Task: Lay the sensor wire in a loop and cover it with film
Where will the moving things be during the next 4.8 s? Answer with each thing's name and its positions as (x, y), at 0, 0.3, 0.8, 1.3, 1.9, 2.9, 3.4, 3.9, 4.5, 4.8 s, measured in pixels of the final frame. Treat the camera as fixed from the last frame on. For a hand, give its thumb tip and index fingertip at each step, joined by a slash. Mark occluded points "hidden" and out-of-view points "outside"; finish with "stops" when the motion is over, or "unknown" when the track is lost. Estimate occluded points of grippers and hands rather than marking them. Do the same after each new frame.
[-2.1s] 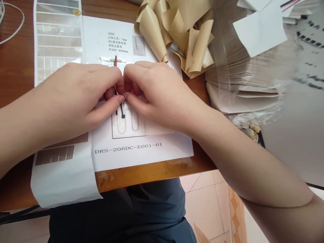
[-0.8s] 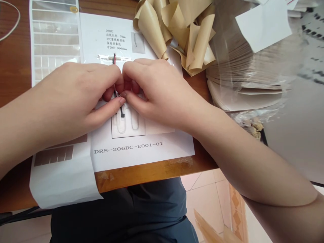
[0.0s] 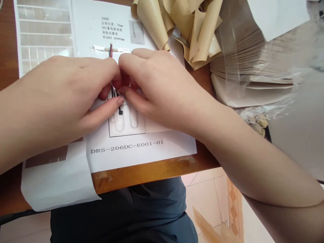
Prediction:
small piece of silver foil tape: hidden hidden hidden hidden (116, 92) (118, 89) (123, 61) (122, 51) (109, 64) (109, 64)
left hand: (120, 99)/(98, 96) (120, 98)/(100, 94) (120, 96)/(103, 95) (117, 96)/(107, 96) (115, 96)/(107, 97) (116, 95)/(106, 95) (119, 97)/(110, 93) (116, 96)/(104, 99) (104, 65)/(101, 73) (101, 63)/(101, 72)
right hand: (128, 86)/(128, 90) (128, 87)/(129, 91) (127, 85)/(128, 88) (126, 86)/(128, 91) (122, 88)/(129, 91) (124, 84)/(129, 89) (122, 66)/(132, 70) (125, 49)/(127, 54) (106, 62)/(120, 68) (105, 65)/(121, 70)

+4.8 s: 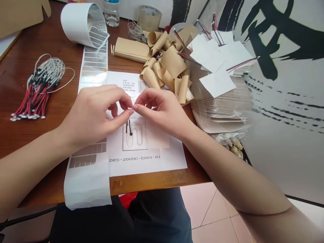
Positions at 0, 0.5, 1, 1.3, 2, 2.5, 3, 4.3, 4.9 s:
small piece of silver foil tape: (133, 109) (131, 110) (132, 115) (133, 114) (134, 116) (138, 113) (139, 111) (134, 108) (135, 113)
left hand: (129, 109)/(128, 112) (126, 109)/(125, 113) (125, 115)/(121, 122) (126, 112)/(124, 118) (128, 114)/(123, 122) (131, 117)/(127, 125) (133, 116)/(131, 119) (134, 115)/(129, 118) (132, 118)/(132, 118)
right hand: (131, 109)/(138, 111) (127, 112)/(136, 114) (134, 117)/(135, 109) (128, 114)/(140, 117) (130, 118)/(135, 115) (136, 114)/(137, 109) (140, 109)/(141, 107) (133, 103)/(137, 109) (134, 109)/(142, 113)

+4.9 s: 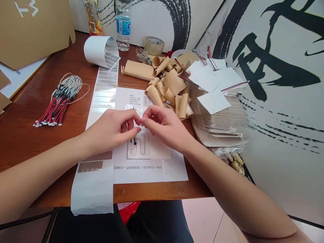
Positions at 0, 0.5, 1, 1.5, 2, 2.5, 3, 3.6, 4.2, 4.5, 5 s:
small piece of silver foil tape: (141, 124) (135, 128) (136, 129) (140, 124) (140, 122) (138, 125) (135, 130) (138, 128) (139, 126) (138, 127) (136, 130)
left hand: (138, 128)/(138, 128) (132, 129)/(132, 128) (133, 128)/(131, 131) (139, 126)/(136, 129) (139, 125)/(136, 127) (138, 127)/(136, 129) (134, 133)/(126, 137) (136, 131)/(129, 135) (137, 129)/(131, 132) (136, 130)/(130, 133) (135, 133)/(128, 136)
right hand: (140, 121)/(147, 125) (135, 131)/(141, 135) (136, 129)/(142, 132) (138, 124)/(144, 125) (136, 125)/(144, 124) (136, 126)/(143, 128) (137, 129)/(142, 135) (135, 126)/(142, 131) (136, 123)/(143, 128) (136, 122)/(143, 129) (136, 129)/(143, 135)

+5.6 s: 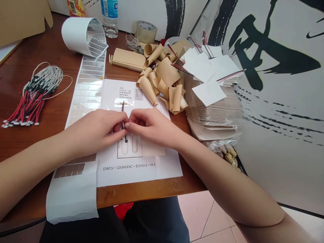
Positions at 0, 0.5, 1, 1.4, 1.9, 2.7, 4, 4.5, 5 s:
small piece of silver foil tape: (125, 128) (125, 128) (125, 130) (125, 130) (126, 132) (125, 132) (128, 131) (128, 126) (131, 120)
right hand: (124, 126)/(134, 131) (125, 126)/(134, 131) (126, 128)/(134, 132) (126, 127)/(133, 131) (126, 129)/(133, 132) (127, 129)/(134, 132) (126, 126)/(136, 133) (123, 124)/(134, 127) (126, 118)/(136, 121)

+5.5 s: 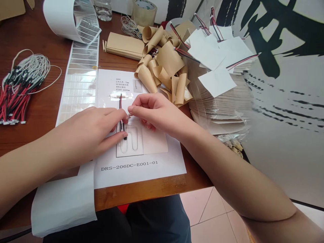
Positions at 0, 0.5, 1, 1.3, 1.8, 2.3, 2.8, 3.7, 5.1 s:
small piece of silver foil tape: (130, 116) (127, 124) (133, 110) (134, 107) (142, 97) (143, 94) (142, 97) (133, 112) (128, 119)
left hand: (125, 133)/(115, 132) (123, 144)/(118, 136) (124, 146)/(122, 128) (124, 144)/(123, 127) (124, 144)/(122, 127) (125, 142)/(122, 127) (125, 140)/(121, 129) (122, 141)/(114, 132) (124, 142)/(110, 150)
right hand: (122, 113)/(134, 116) (124, 117)/(131, 125) (124, 105)/(139, 110) (125, 101)/(141, 108) (137, 93)/(147, 99) (137, 90)/(149, 96) (140, 92)/(148, 98) (125, 108)/(141, 111) (130, 117)/(133, 117)

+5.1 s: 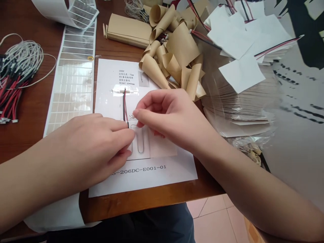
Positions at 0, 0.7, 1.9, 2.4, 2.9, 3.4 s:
small piece of silver foil tape: (133, 118) (130, 114) (127, 123) (123, 134) (125, 131) (125, 134)
left hand: (129, 145)/(112, 153) (133, 130)/(124, 132) (126, 125)/(122, 130) (122, 138)/(112, 146) (123, 137)/(117, 140) (121, 133)/(117, 135)
right hand: (135, 116)/(140, 117) (130, 113)/(135, 117) (119, 130)/(133, 130) (126, 131)/(130, 138) (127, 130)/(131, 135) (131, 133)/(133, 141)

